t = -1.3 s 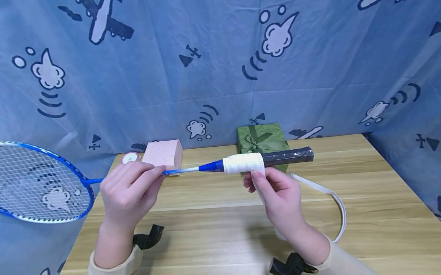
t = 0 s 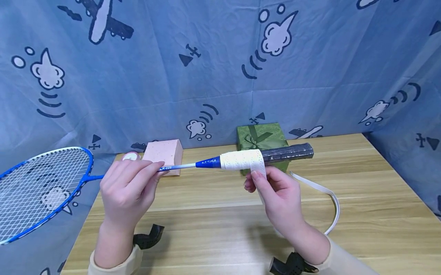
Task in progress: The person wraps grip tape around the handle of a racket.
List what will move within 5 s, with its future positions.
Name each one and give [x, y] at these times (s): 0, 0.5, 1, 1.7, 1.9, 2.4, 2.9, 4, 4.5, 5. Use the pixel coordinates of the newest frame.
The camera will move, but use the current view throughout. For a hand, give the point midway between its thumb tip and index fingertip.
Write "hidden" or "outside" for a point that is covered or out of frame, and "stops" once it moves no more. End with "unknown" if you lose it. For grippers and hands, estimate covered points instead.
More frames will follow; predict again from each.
left hand: [169, 164] [170, 165] [172, 169] [171, 164] [171, 164] [173, 167] [172, 167] [177, 172] [175, 168] [174, 168]

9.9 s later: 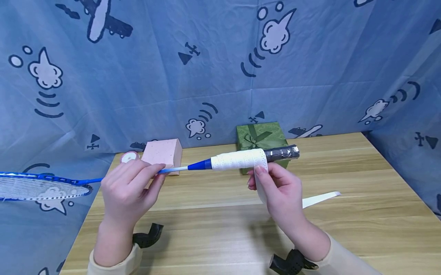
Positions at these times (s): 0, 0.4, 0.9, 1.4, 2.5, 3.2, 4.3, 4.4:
blue and white badminton racket: [167, 170] [167, 170] [165, 167] [164, 166] [164, 159] [163, 162] stops
left hand: [171, 167] [168, 165] [167, 162] stops

